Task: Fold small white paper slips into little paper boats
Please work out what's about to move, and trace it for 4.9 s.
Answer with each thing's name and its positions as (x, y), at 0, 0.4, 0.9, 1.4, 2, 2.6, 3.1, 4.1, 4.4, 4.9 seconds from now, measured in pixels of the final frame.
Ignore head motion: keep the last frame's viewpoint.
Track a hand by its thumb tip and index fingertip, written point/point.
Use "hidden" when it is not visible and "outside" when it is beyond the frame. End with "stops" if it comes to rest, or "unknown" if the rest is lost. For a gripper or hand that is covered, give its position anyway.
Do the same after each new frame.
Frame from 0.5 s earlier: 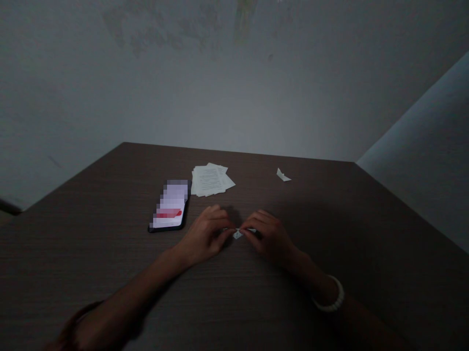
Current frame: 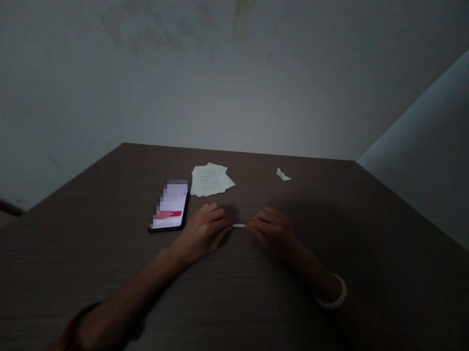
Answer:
left hand: (230, 226)/(231, 230) (231, 228)/(227, 230) (228, 228)/(227, 231) (229, 228)/(232, 225) (227, 228)/(234, 227) (230, 229)/(235, 231) (230, 232)/(235, 236) stops
right hand: (248, 226)/(247, 228) (254, 223)/(250, 229) (250, 229)/(246, 231) (250, 231)/(244, 235) (248, 240)/(247, 242) (245, 235)/(238, 234) stops

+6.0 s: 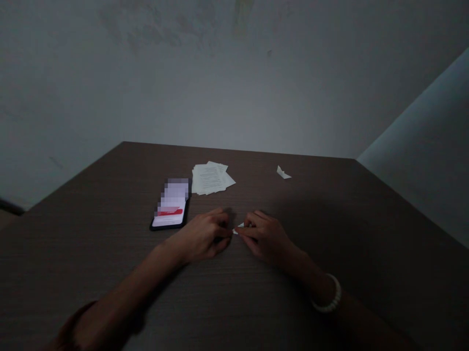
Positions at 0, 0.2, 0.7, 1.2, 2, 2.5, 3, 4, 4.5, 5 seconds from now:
small folded white paper slip: (237, 230) (235, 231) (232, 234) (233, 232) (236, 230) (237, 231) (242, 240) (248, 249) (242, 240) (241, 237)
left hand: (229, 239)/(227, 244) (227, 240)/(224, 246) (224, 241)/(217, 248) (224, 240)/(216, 249) (225, 241)/(222, 244) (227, 237)/(225, 238) (227, 230)/(227, 235) (233, 244)/(232, 245) (238, 245)/(236, 235) (241, 254)/(237, 242)
right hand: (243, 233)/(239, 236) (239, 231)/(238, 233) (232, 228)/(236, 230) (236, 227)/(236, 229) (236, 226)/(236, 225) (238, 225)/(238, 224) (241, 234)/(236, 234) (245, 239)/(243, 237) (244, 230)/(242, 232) (245, 229)/(242, 229)

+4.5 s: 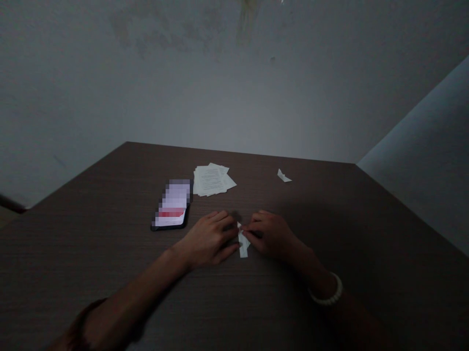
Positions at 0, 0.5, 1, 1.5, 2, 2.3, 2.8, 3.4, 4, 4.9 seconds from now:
small folded white paper slip: (243, 243) (242, 239) (242, 233) stops
left hand: (239, 247)/(237, 238) (241, 256)/(238, 244) (232, 241)/(237, 241) (235, 240)/(235, 237) (234, 240)/(236, 235) (232, 235)/(230, 241) stops

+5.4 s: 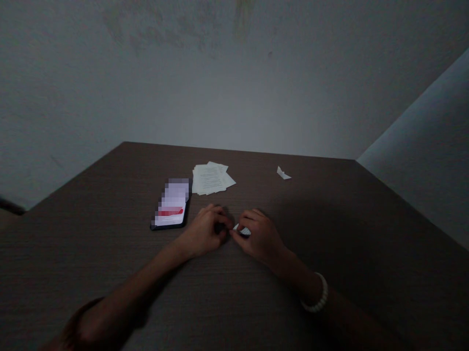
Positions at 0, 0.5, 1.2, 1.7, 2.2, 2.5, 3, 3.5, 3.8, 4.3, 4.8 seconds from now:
small folded white paper slip: (241, 230) (241, 230) (240, 230) (236, 230) (235, 230) (237, 228) (237, 230) (234, 227) (235, 222) (233, 218) (233, 216)
left hand: (225, 231)/(233, 232) (228, 231)/(234, 231) (231, 230)/(230, 231) (225, 228)/(228, 231) (221, 229)/(227, 231) (224, 231)/(228, 229) (223, 230)/(227, 229) (225, 230)/(229, 228) (224, 224)/(228, 226) (220, 219)/(226, 221) (221, 215)/(223, 218)
right hand: (234, 231)/(238, 234) (236, 230)/(237, 233) (240, 230)/(234, 230) (239, 231)/(232, 229) (242, 233)/(238, 224) (243, 233)/(238, 222) (243, 230)/(237, 224) (244, 223)/(238, 224) (244, 221)/(240, 222) (245, 220)/(243, 221) (243, 222)/(241, 225)

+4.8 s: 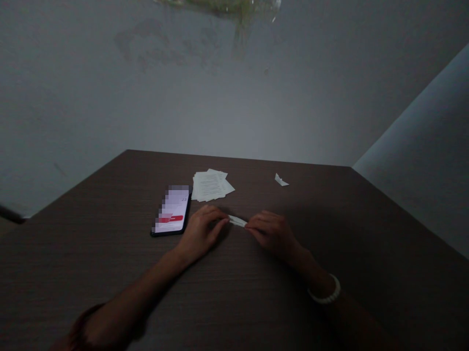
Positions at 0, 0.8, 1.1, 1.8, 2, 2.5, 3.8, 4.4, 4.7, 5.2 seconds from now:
small folded white paper slip: (237, 221) (233, 223) (234, 223) (234, 227) (235, 227) (235, 228) (234, 227) (235, 231) stops
left hand: (226, 220)/(228, 223) (223, 220)/(226, 215) (225, 221)/(229, 219) (232, 224)/(232, 216) (232, 225)/(233, 216) (232, 226)/(235, 217) (231, 225)/(227, 232) (229, 228)/(236, 226) (228, 230)/(236, 228) (225, 236)/(236, 235)
right hand: (248, 227)/(245, 230) (238, 245)/(239, 243) (238, 234)/(238, 224) (238, 230)/(235, 220) (238, 230)/(235, 220) (238, 229)/(235, 221) (240, 226)/(244, 233) (242, 228)/(236, 222) (244, 229)/(236, 225) (245, 233)/(238, 231)

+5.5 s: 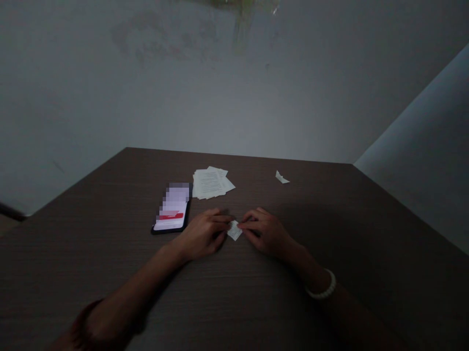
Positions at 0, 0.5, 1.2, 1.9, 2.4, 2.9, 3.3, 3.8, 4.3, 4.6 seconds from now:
left hand: (224, 234)/(235, 235) (226, 234)/(233, 235) (228, 238)/(235, 238) (229, 240)/(235, 238) (229, 240)/(241, 233) (228, 239)/(241, 232) (229, 239)/(239, 234) (229, 239)/(240, 233) (233, 235)/(238, 230) (233, 235)/(239, 227)
right hand: (244, 230)/(236, 229) (245, 232)/(236, 225) (244, 228)/(237, 226) (249, 231)/(241, 230) (249, 234)/(243, 233) (248, 233)/(246, 236) (248, 235)/(247, 236) (242, 234)/(245, 236) (241, 235)/(238, 227) (241, 236)/(237, 226)

